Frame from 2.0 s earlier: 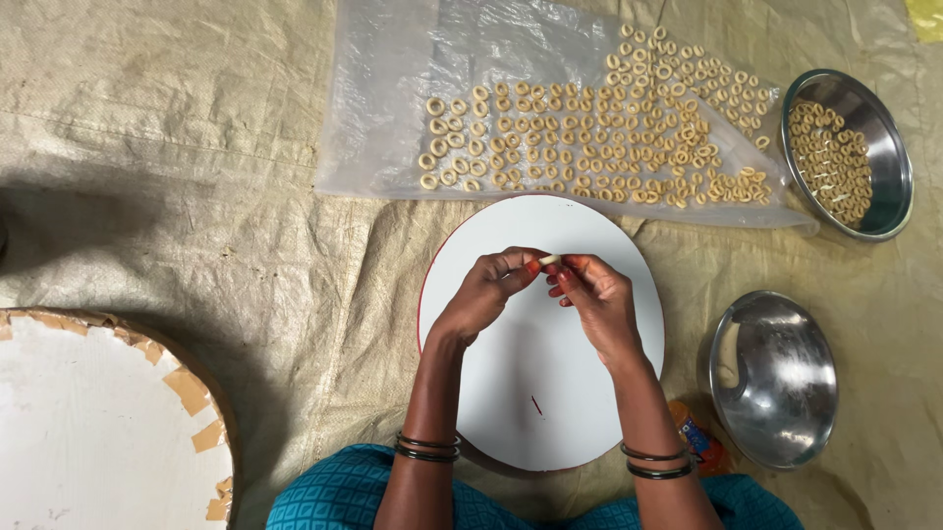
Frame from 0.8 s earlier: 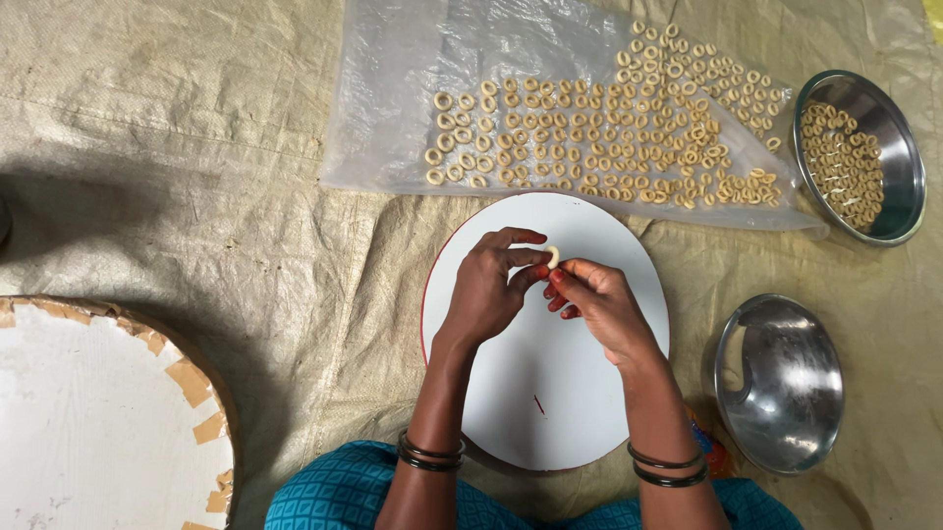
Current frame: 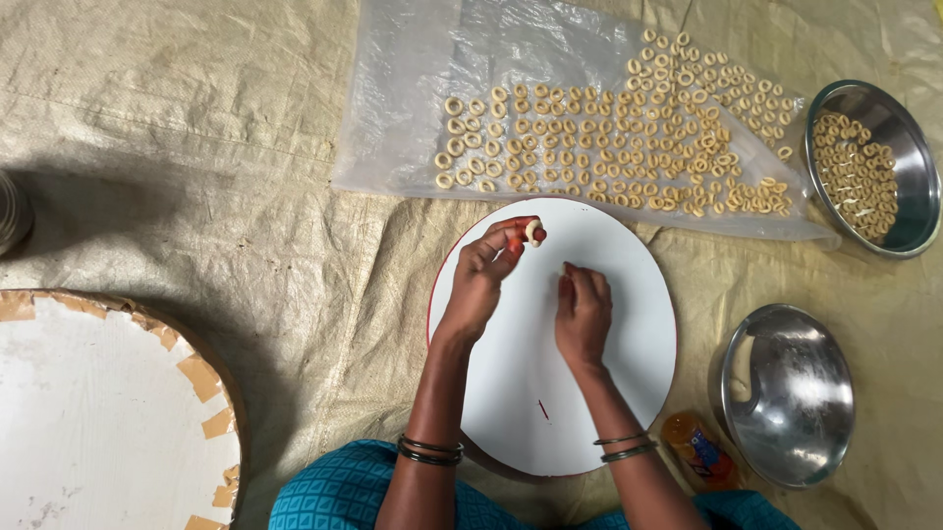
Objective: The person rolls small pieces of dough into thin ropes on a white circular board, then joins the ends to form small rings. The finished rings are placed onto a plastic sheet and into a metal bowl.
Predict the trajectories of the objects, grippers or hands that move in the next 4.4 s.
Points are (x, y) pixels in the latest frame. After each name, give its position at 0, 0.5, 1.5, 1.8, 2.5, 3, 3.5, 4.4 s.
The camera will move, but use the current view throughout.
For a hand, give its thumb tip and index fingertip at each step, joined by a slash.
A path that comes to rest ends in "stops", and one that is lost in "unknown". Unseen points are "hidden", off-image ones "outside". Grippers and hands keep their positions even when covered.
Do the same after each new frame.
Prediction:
small dough ring: (533, 231) (513, 232) (505, 215) (496, 222) (499, 220) (494, 223) (488, 209) (481, 209)
left hand: (522, 241)/(540, 239) (511, 244)/(520, 240) (500, 238)/(512, 218) (510, 248)/(507, 226) (495, 232)/(503, 237) (505, 240)/(506, 226) (475, 222)/(494, 215) (444, 207)/(484, 202)
right hand: (564, 278)/(563, 267) (548, 287)/(551, 278) (549, 285)/(550, 274) (549, 286)/(550, 274) (547, 284)/(548, 273) (547, 284)/(549, 273) (546, 282)/(547, 271) (538, 279)/(539, 276)

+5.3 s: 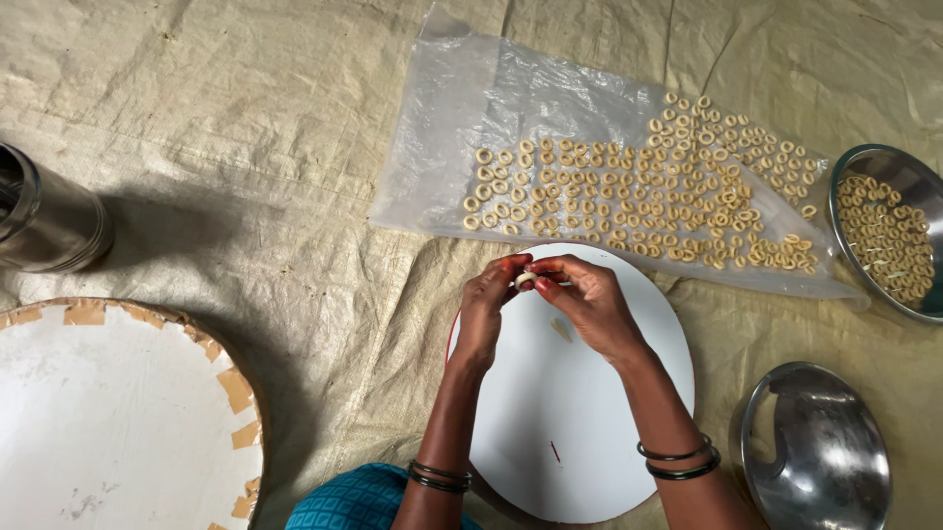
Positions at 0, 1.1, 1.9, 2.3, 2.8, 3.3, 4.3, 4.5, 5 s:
small dough ring: (525, 280) (537, 268) (553, 255) (545, 264) (554, 266) (549, 274) (520, 164) (512, 132) (494, 134)
left hand: (504, 261)/(530, 261) (486, 247)/(539, 268) (528, 259)/(549, 258) (545, 272)/(549, 263) (539, 270)/(550, 264) (542, 273)/(551, 267) (552, 347)/(523, 299) (554, 346)/(522, 298) (547, 343)/(516, 297)
right hand: (539, 283)/(529, 270) (558, 268)/(556, 254) (572, 267)/(577, 252) (566, 276)/(567, 264) (578, 273)/(578, 263) (571, 274)/(570, 264) (539, 165)/(538, 157) (525, 128)/(528, 121) (522, 128)/(516, 106)

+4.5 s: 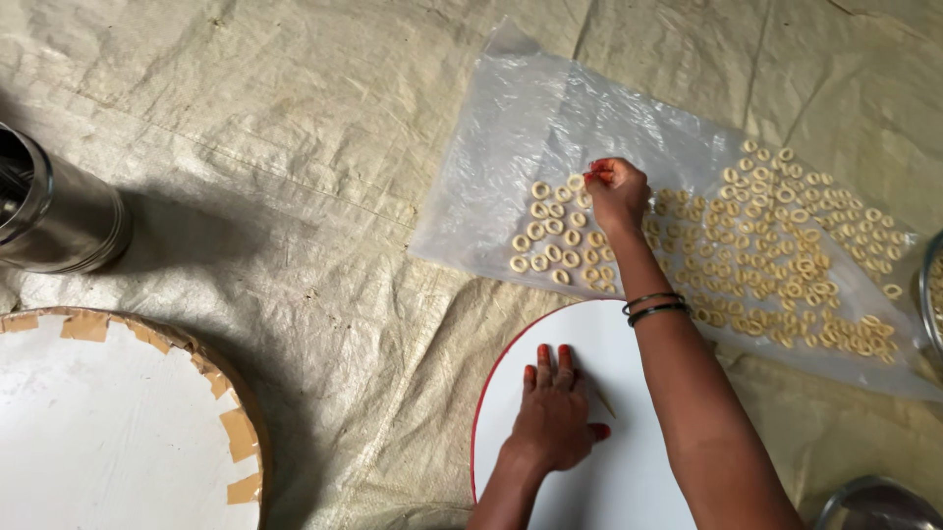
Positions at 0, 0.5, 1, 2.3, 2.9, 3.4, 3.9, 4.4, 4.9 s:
tiny dough scrap: (603, 400) (603, 400) (603, 400) (584, 425) hidden hidden hidden hidden hidden
left hand: (608, 432)/(572, 368) (600, 426)/(565, 365) (570, 433)/(571, 377) (542, 463)/(582, 402) (600, 474)/(601, 448) (582, 529)/(589, 519) outside outside (659, 506)/outside
right hand: (587, 175)/(591, 167) (586, 176)/(584, 152) (657, 406)/(662, 399) outside (738, 525)/outside outside outside outside outside

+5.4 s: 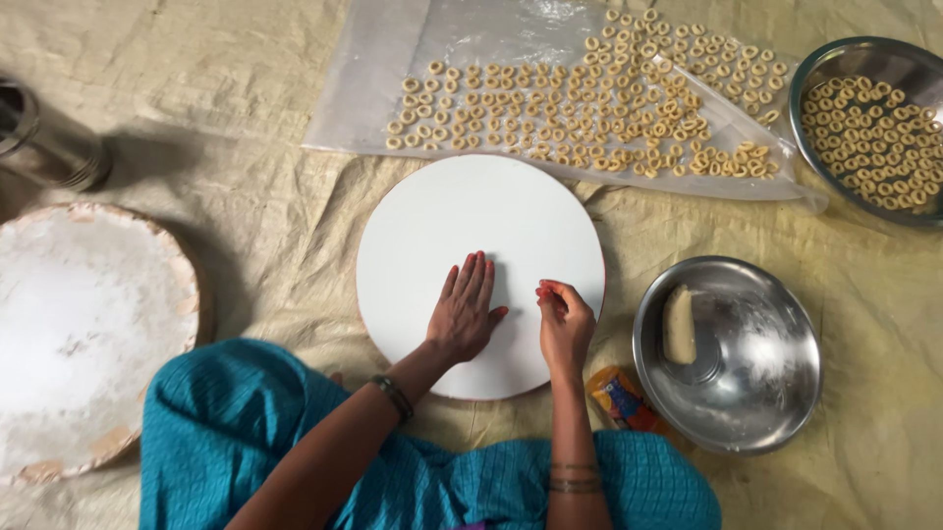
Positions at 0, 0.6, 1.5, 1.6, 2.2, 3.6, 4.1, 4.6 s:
pale dough piece: hidden hidden hidden hidden (449, 323) (458, 265) (464, 257) (459, 301)
left hand: (502, 309)/(487, 263) (532, 220)/(516, 171) (528, 206)/(503, 155) (528, 205)/(508, 153) (491, 374)/(481, 320) (522, 261)/(501, 212) (530, 255)/(517, 204) (507, 339)/(500, 289)

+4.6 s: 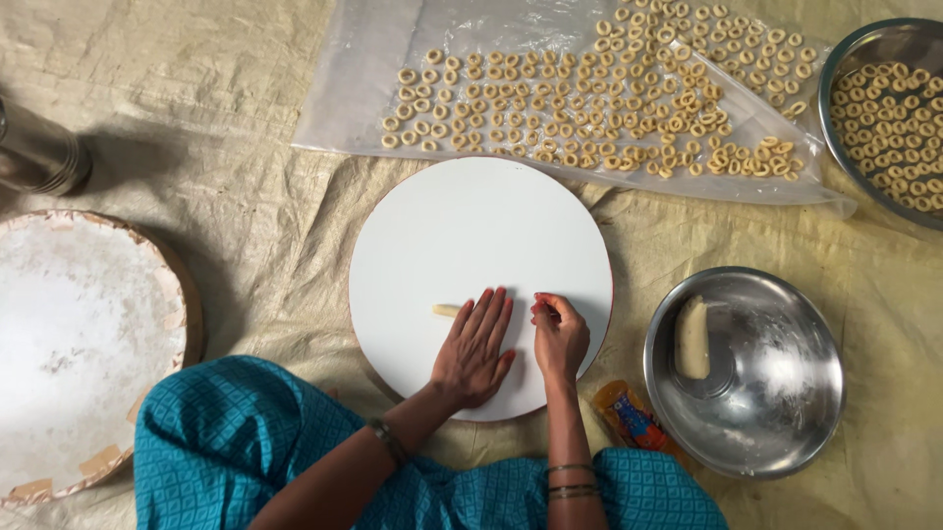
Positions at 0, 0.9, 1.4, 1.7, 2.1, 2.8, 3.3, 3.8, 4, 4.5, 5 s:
pale dough piece: (461, 312) (470, 289) (480, 257) (472, 253) (484, 297) (487, 243) (483, 304) (491, 243) (490, 253) (482, 285) (489, 249)
left hand: (513, 353)/(505, 299) (532, 319)/(528, 268) (559, 239)/(540, 192) (530, 219)/(509, 177) (538, 335)/(528, 284) (531, 201)/(508, 148) (498, 316)/(480, 262) (510, 193)/(478, 146) (510, 223)/(485, 170) (492, 290)/(480, 237) (513, 217)/(493, 164)
right hand: (540, 304)/(537, 297) (553, 298)/(547, 289) (563, 298)/(558, 291) stops

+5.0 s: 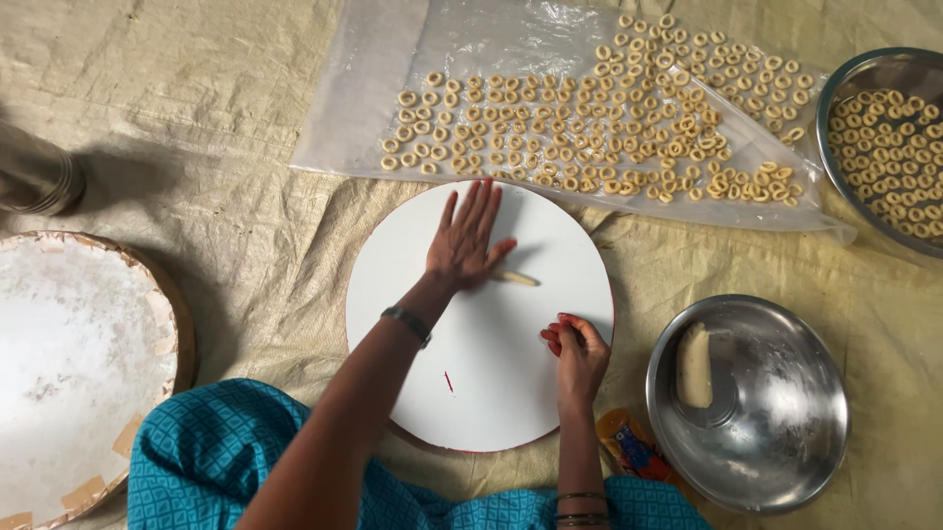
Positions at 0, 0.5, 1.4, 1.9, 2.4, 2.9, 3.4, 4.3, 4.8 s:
pale dough piece: (489, 272) (477, 323) (483, 331) (498, 263) (493, 308) (497, 278) (494, 308) (496, 295) (492, 306)
left hand: (514, 240)/(495, 186) (519, 375)/(501, 310) (527, 389)/(517, 330) (566, 234)/(537, 187) (547, 341)/(546, 292) (537, 240)/(511, 193) (527, 320)/(504, 266) (506, 278)/(507, 232) (535, 325)/(520, 271)

